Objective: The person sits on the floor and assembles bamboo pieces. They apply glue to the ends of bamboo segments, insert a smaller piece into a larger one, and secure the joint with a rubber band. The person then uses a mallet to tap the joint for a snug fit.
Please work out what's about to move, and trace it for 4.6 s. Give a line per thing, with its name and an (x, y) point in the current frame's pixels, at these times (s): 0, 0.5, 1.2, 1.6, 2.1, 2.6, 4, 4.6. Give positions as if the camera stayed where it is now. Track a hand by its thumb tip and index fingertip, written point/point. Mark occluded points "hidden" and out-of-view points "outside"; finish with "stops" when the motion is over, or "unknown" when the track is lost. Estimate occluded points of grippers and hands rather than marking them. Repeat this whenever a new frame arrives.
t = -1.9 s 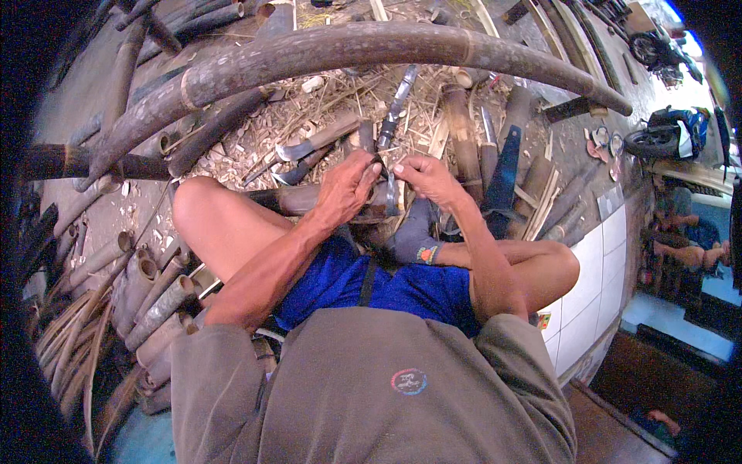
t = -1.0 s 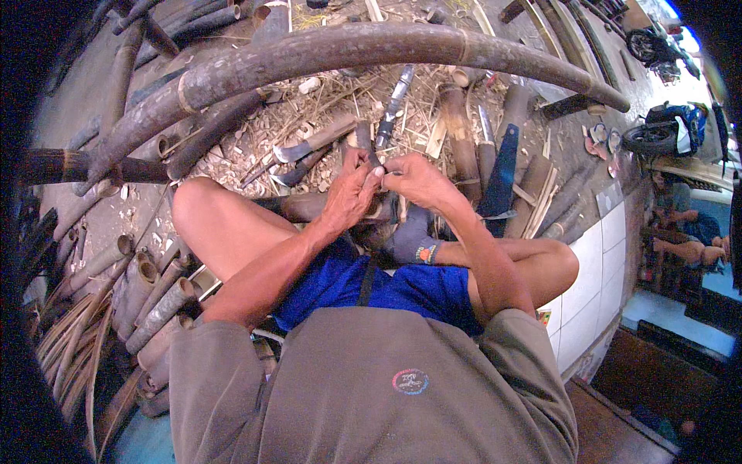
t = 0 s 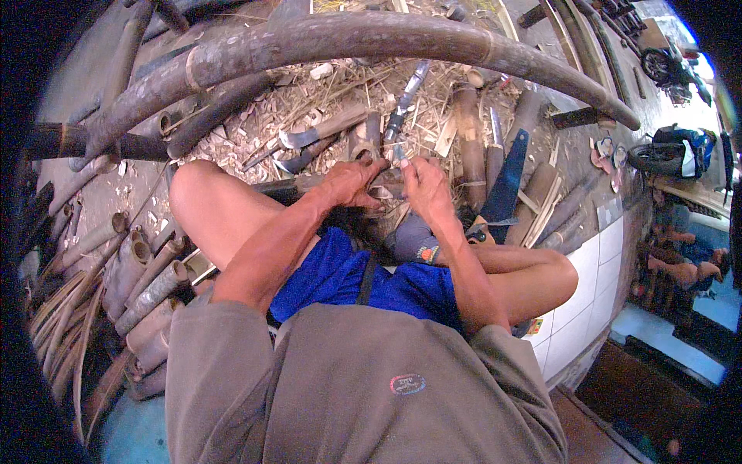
bamboo tube with a cut hole: (296, 189) (295, 186) (300, 185) (301, 180) (296, 176) (289, 171) (306, 160) (305, 159)
black rubber strip: (398, 160) (397, 171) (399, 191) (399, 184) (399, 176) (392, 163) (394, 165) (382, 172)
left hand: (376, 208)/(382, 160) (381, 201)/(381, 157) (380, 200)/(378, 158) (380, 194)/(387, 148) (380, 188)/(387, 143) (364, 184)/(353, 136) (390, 138)/(390, 136) (392, 138)/(389, 137)
right hand: (404, 161)/(407, 170) (406, 158)/(407, 171) (408, 190)/(410, 201) (399, 188)/(398, 186) (401, 179)/(403, 174) (397, 158)/(404, 166) (406, 159)/(405, 152) (385, 167)/(385, 169)

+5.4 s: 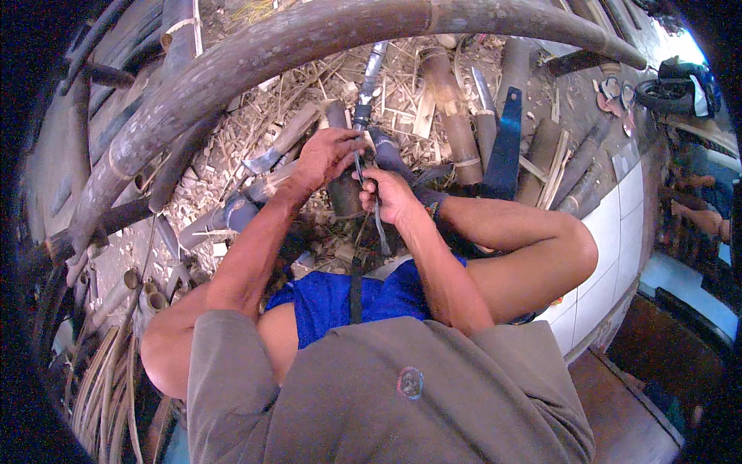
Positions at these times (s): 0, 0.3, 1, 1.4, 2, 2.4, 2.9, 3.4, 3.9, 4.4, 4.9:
black rubber strip: (361, 174) (361, 177) (371, 159) (366, 163) (363, 155) (366, 162) (363, 132) (378, 135) (360, 112) (346, 130) (350, 138)
left hand: (351, 152)/(362, 142) (349, 105)/(359, 131) (357, 104)/(363, 124) (352, 101)/(362, 124) (352, 107)/(357, 129) (364, 115)/(365, 135) (364, 130)/(364, 144) (365, 118)/(364, 130) (351, 110)/(347, 110) (370, 170)/(347, 143) (372, 164)/(354, 144)
right hand: (364, 169)/(357, 176) (358, 194)/(360, 203) (369, 174)/(365, 168) (365, 170)/(365, 165) (368, 168)/(363, 172) (375, 166)/(370, 175) (367, 134)/(377, 137) (385, 143)/(390, 140) (360, 131)/(360, 134) (347, 129)/(350, 144) (352, 129)/(358, 144)

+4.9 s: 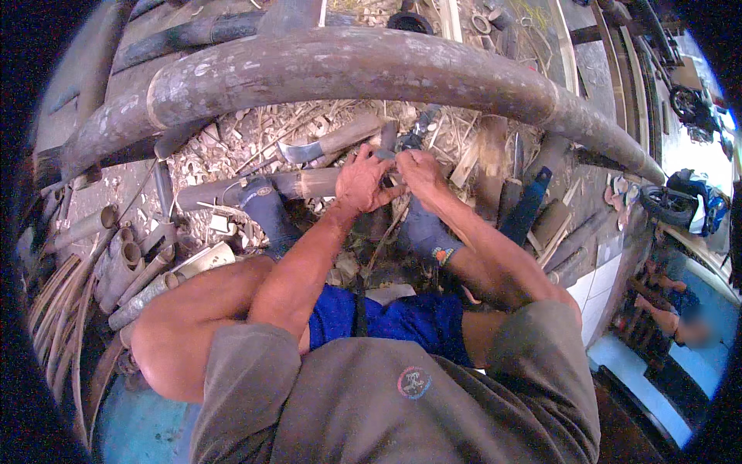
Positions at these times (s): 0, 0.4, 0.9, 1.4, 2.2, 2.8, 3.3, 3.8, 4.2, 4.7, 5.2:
black rubber strip: (392, 160) (412, 155) (414, 155) (404, 172) (405, 164) (402, 152) (410, 161) (406, 164) (402, 165) (411, 171) (406, 158)
left hand: (404, 193)/(391, 166) (405, 177)/(405, 163) (408, 164)/(399, 162) (405, 159)/(397, 158) (409, 146)/(404, 154) (399, 131)/(401, 139) (413, 135)/(407, 146) (410, 134)/(403, 142) (401, 158)/(390, 157) (406, 167)/(405, 161) (399, 175)/(395, 172)
right hand: (399, 154)/(399, 170) (416, 147)/(406, 155) (416, 171)/(417, 161) (392, 179)/(386, 189) (410, 180)/(418, 184) (425, 154)/(417, 170) (413, 165)/(411, 187) (401, 177)/(402, 190) (403, 177)/(401, 185) (425, 167)/(418, 186) (413, 139)/(412, 142)

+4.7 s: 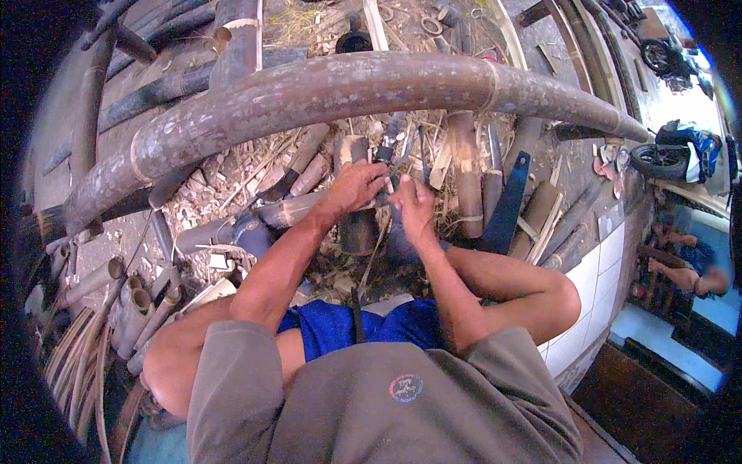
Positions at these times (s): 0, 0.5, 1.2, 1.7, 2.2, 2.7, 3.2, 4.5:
left hand: (383, 180)/(382, 175) (378, 189)/(373, 187) (375, 178)/(372, 177) (375, 182)/(376, 173) (372, 183)/(375, 172) (373, 182)/(372, 175) (369, 209)/(379, 193) (340, 220)/(322, 188)
right hand: (400, 177)/(397, 197) (382, 153)/(383, 155) (376, 196)/(383, 197) (380, 185)/(384, 180) (383, 179)/(384, 174) (383, 180)/(383, 176) (387, 172)/(391, 170) (395, 182)/(389, 171)

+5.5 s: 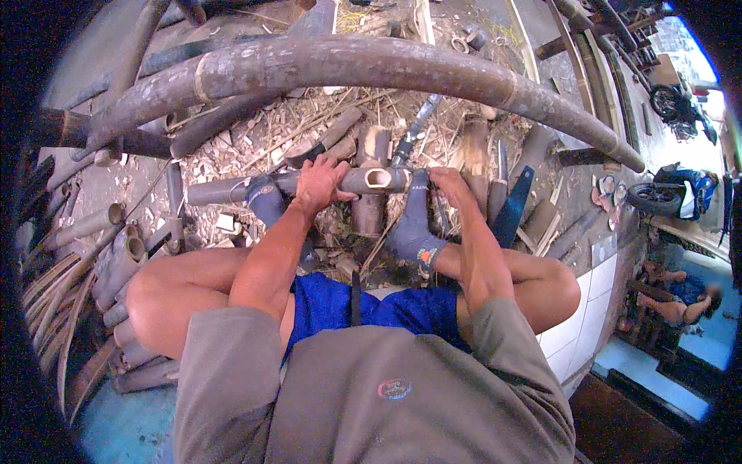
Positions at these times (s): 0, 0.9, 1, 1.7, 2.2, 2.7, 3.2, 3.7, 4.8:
bamboo tube with a cut hole: (297, 183) (298, 185) (296, 185) (292, 184) (321, 177) stops
wooden-handled chisel: (325, 139) (325, 139) (325, 139) (325, 139) (324, 139) (307, 67) (354, 27) hidden (428, 192)
frayed bamboo mallet: (475, 160) (475, 160) (475, 160) (469, 152) (488, 150) (488, 150) (486, 147) (488, 164) (539, 231)
left hand: (351, 201)/(341, 170) (349, 202)/(339, 168) (349, 202)/(337, 169) (348, 204)/(339, 170) (337, 146)/(319, 130) (321, 88)/(308, 77) (345, 16)/(352, 24) (321, 51)/(332, 58) (443, 206)/(434, 185)
right hand: (427, 175)/(421, 175) (444, 131)/(443, 130) (439, 134)/(439, 131) (446, 139)/(442, 138) (578, 212)/(573, 200) (496, 208)/(498, 207) (424, 155)/(429, 152) (476, 221)/(481, 216) (490, 278)/(529, 258)

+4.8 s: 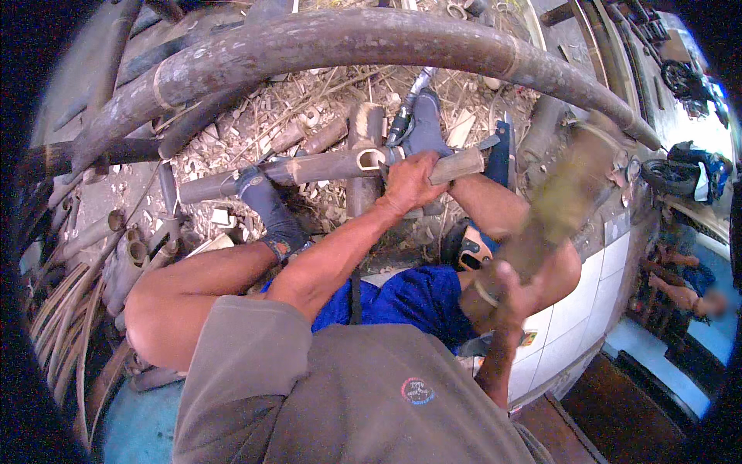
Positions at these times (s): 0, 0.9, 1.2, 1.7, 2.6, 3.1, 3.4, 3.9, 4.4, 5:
wooden-handled chisel: (427, 172) (423, 172) (405, 157) (319, 162) (406, 188) (410, 165) (307, 147) (318, 147) hidden hidden
frayed bamboo mallet: (547, 223) (509, 210) (491, 222) (338, 206) (371, 142) (481, 219) (484, 185) (312, 131) (116, 230) (137, 194)
left hand: (444, 185)/(434, 163) (438, 184)/(428, 166) (423, 162)/(408, 146) (319, 146)/(320, 143) (442, 193)/(432, 163) (421, 171)/(407, 153) (316, 132)/(312, 134) (329, 134)/(327, 133) (336, 143)/(326, 130) (323, 147)/(322, 140)
right hand: (494, 267)/(538, 244) (484, 252)/(503, 228) (475, 256)/(495, 226) (416, 233)/(446, 148) (448, 239)/(486, 156) (461, 260)/(493, 230) (453, 254)/(496, 210) (412, 217)/(447, 130) (355, 170)/(283, 121) (336, 170)/(266, 125)

